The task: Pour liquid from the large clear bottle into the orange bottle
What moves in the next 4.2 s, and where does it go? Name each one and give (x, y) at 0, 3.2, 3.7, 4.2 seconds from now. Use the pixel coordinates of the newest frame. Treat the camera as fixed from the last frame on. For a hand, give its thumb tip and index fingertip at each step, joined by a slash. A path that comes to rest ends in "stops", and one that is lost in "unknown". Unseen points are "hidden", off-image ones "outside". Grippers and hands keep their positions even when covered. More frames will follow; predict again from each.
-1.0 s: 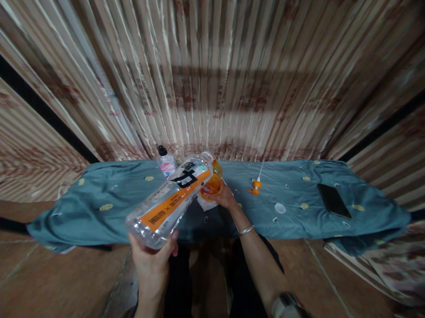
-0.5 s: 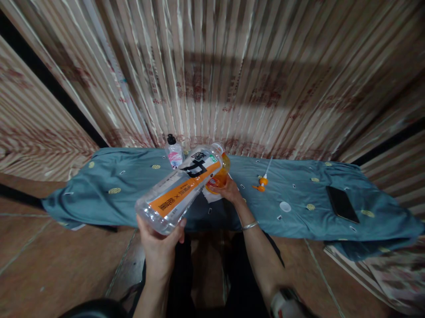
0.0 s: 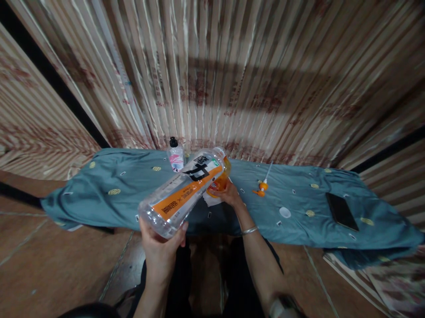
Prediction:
left hand: (188, 225)/(157, 209) (179, 225)/(158, 212) stops

